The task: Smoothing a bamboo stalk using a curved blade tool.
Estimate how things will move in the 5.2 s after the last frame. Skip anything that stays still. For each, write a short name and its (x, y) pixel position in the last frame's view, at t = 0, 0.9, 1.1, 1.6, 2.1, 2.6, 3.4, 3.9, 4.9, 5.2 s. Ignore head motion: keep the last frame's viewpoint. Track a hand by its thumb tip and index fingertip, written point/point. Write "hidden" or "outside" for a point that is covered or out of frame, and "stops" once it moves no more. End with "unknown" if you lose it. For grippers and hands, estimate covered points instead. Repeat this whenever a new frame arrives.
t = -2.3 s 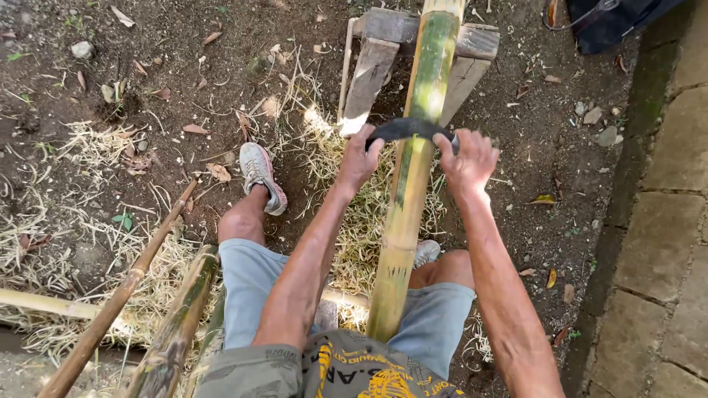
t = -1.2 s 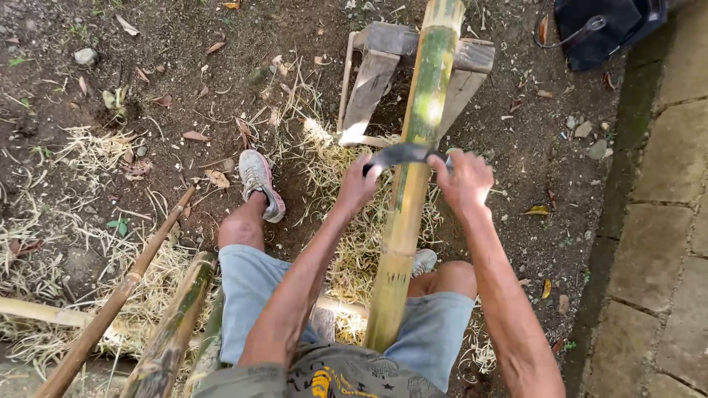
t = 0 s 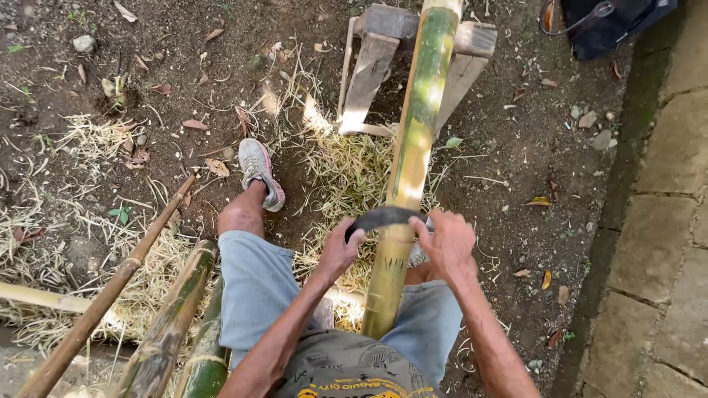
curved dark metal blade: (387, 216) (401, 138) (390, 194) (370, 254) (390, 262) (393, 253) (412, 142) (414, 125) (409, 115) (409, 114)
left hand: (361, 233)/(357, 236) (373, 154)/(376, 153) (362, 205)/(363, 208) (384, 204)/(382, 185) (419, 212)/(395, 197) (401, 223)/(403, 205) (380, 149)/(383, 139) (382, 134)/(381, 135) (374, 126)/(375, 127) (378, 127)/(381, 128)
right hand: (412, 223)/(431, 225) (428, 149)/(447, 156) (413, 202)/(432, 207) (397, 255)/(410, 248) (401, 267)/(413, 258) (407, 260)/(417, 253) (441, 151)/(447, 155) (443, 139)/(447, 149) (433, 128)/(444, 137) (434, 127)/(444, 135)

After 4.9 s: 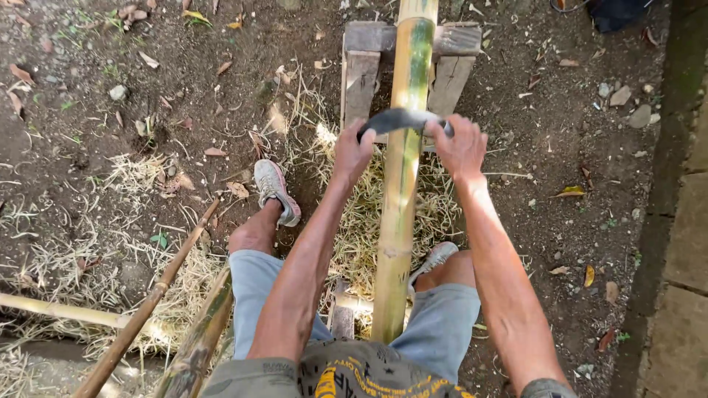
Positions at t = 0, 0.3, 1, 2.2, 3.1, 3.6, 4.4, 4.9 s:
curved dark metal blade: (403, 117) (403, 116) (394, 239) (402, 170) (410, 116) (406, 151) (402, 166) (410, 105)
left hand: (369, 132)/(370, 133) (372, 133)/(375, 133) (366, 248)/(365, 250) (371, 181)/(373, 178) (380, 135)/(384, 137) (376, 164)/(380, 163) (374, 181)/(373, 187) (384, 118)/(382, 120)
right hand: (429, 127)/(443, 135) (431, 126)/(444, 133) (423, 248)/(437, 249) (432, 175)/(448, 176) (437, 122)/(459, 132) (438, 154)/(455, 159) (428, 172)/(448, 171) (439, 112)/(461, 113)

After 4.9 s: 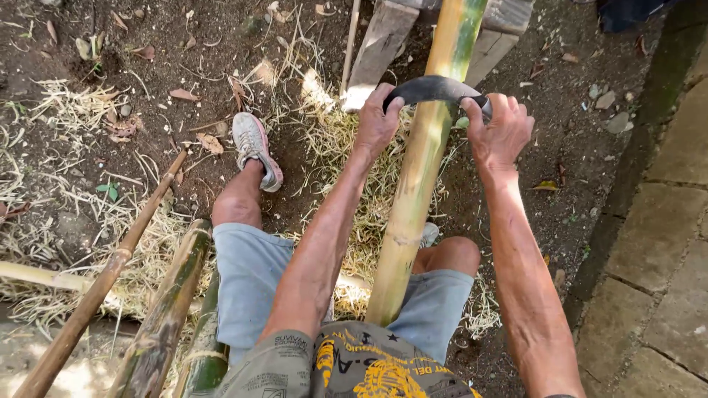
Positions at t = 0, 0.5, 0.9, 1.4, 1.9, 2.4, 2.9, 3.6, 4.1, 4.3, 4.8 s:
curved dark metal blade: (433, 88) (400, 189) (395, 212) (433, 91) (409, 164) (401, 197) (416, 166) (424, 129) (422, 102) (407, 156) (376, 235)
left hand: (400, 99)/(397, 100) (369, 195)/(372, 196) (363, 218)/(361, 218) (399, 103)/(400, 107) (379, 170)/(376, 176) (368, 207)/(368, 209) (384, 176)/(384, 175) (392, 140)/(388, 145) (392, 114)/(390, 117) (379, 162)/(377, 169) (397, 185)/(385, 158)
right hand: (464, 103)/(486, 109) (429, 200)/(448, 207) (423, 224)/(440, 225) (465, 101)/(487, 111) (438, 176)/(459, 186) (429, 207)/(447, 216) (446, 177)/(463, 179) (458, 148)/(477, 153) (461, 120)/(476, 130) (440, 170)/(459, 185) (405, 248)/(420, 238)

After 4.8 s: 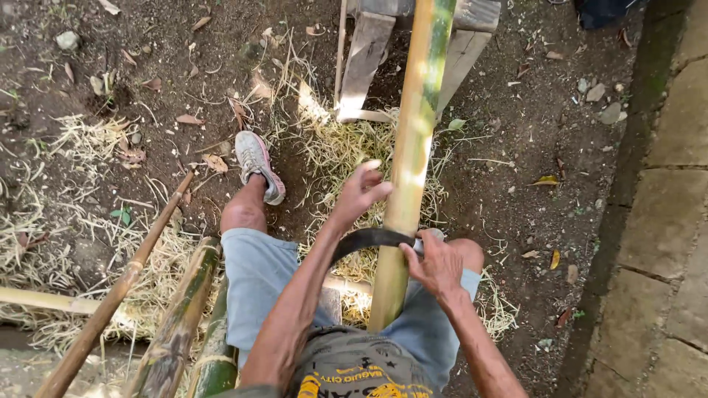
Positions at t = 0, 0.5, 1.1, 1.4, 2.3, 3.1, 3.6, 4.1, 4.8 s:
curved dark metal blade: (374, 237) (382, 249) (392, 215) (407, 121) (405, 188) (410, 97) (403, 137) (386, 216) (409, 95)
left hand: (389, 186)/(377, 162) (426, 190)/(398, 162) (375, 220)/(368, 208) (386, 142)/(384, 130) (377, 198)/(369, 192) (382, 109)/(375, 101) (378, 150)/(370, 152) (364, 226)/(351, 221) (382, 109)/(373, 111)
right hand: (403, 247)/(418, 236) (409, 256)/(418, 245) (416, 229)/(420, 222) (436, 152)/(442, 147) (433, 201)/(437, 194) (438, 111)/(445, 110) (435, 145)/(442, 143) (415, 227)/(424, 217) (437, 109)/(449, 101)

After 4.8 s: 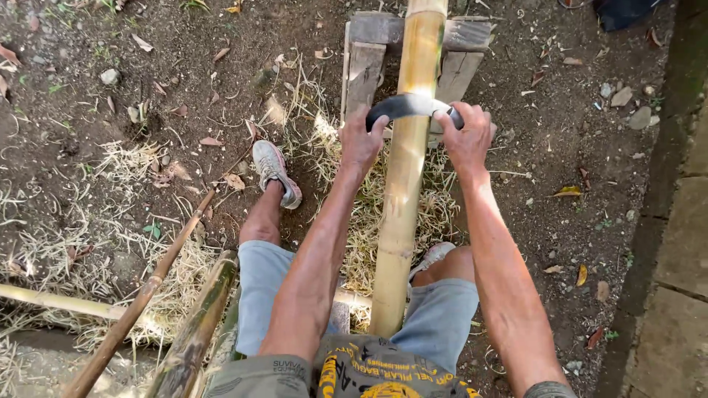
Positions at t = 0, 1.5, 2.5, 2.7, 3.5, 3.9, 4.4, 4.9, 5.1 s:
curved dark metal blade: (410, 105) (415, 104) (395, 232) (406, 190) (415, 116) (396, 221) (406, 188) (418, 100) (414, 107)
left hand: (385, 119)/(376, 121) (392, 114)/(385, 116) (373, 243)/(364, 244) (384, 199)/(376, 202) (396, 127)/(385, 130) (376, 228)/(363, 228) (387, 197)/(373, 203) (399, 108)/(390, 113) (393, 119)/(385, 123)
right hand: (438, 117)/(450, 109) (445, 118)/(457, 120) (423, 241)/(435, 233) (438, 205)/(452, 199) (447, 130)/(464, 129) (430, 234)/(439, 233) (438, 201)/(452, 197) (455, 112)/(467, 115) (449, 119)/(463, 121)

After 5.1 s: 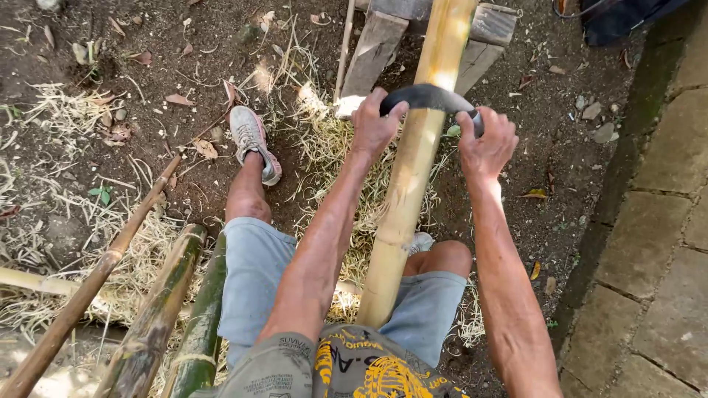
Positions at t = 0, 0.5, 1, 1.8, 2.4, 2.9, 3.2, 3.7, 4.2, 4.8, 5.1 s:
curved dark metal blade: (427, 96) (388, 225) (408, 161) (411, 128) (371, 244) (363, 258) (361, 275) (400, 239) (421, 101) (419, 123) (401, 185)
thick yellow-green shaved bamboo stalk: (416, 149) (416, 149) (416, 149) (416, 149) (416, 149) (416, 149) (409, 172) (411, 163) stops
left hand: (404, 106)/(393, 109) (368, 231)/(356, 234) (380, 171)/(370, 177) (385, 139)/(380, 140) (350, 254)/(336, 252) (366, 236)/(360, 229) (389, 251)/(391, 237) (384, 244)/(373, 238) (391, 107)/(387, 105) (389, 131)/(386, 127) (371, 192)/(362, 185)
right hand: (461, 114)/(474, 118) (417, 240)/(429, 235) (437, 177)/(453, 175) (444, 145)/(460, 145) (402, 257)/(410, 250) (399, 265)/(409, 253) (399, 279)/(408, 266) (426, 251)/(434, 241) (450, 121)/(452, 124) (447, 140)/(458, 141) (432, 201)/(443, 192)

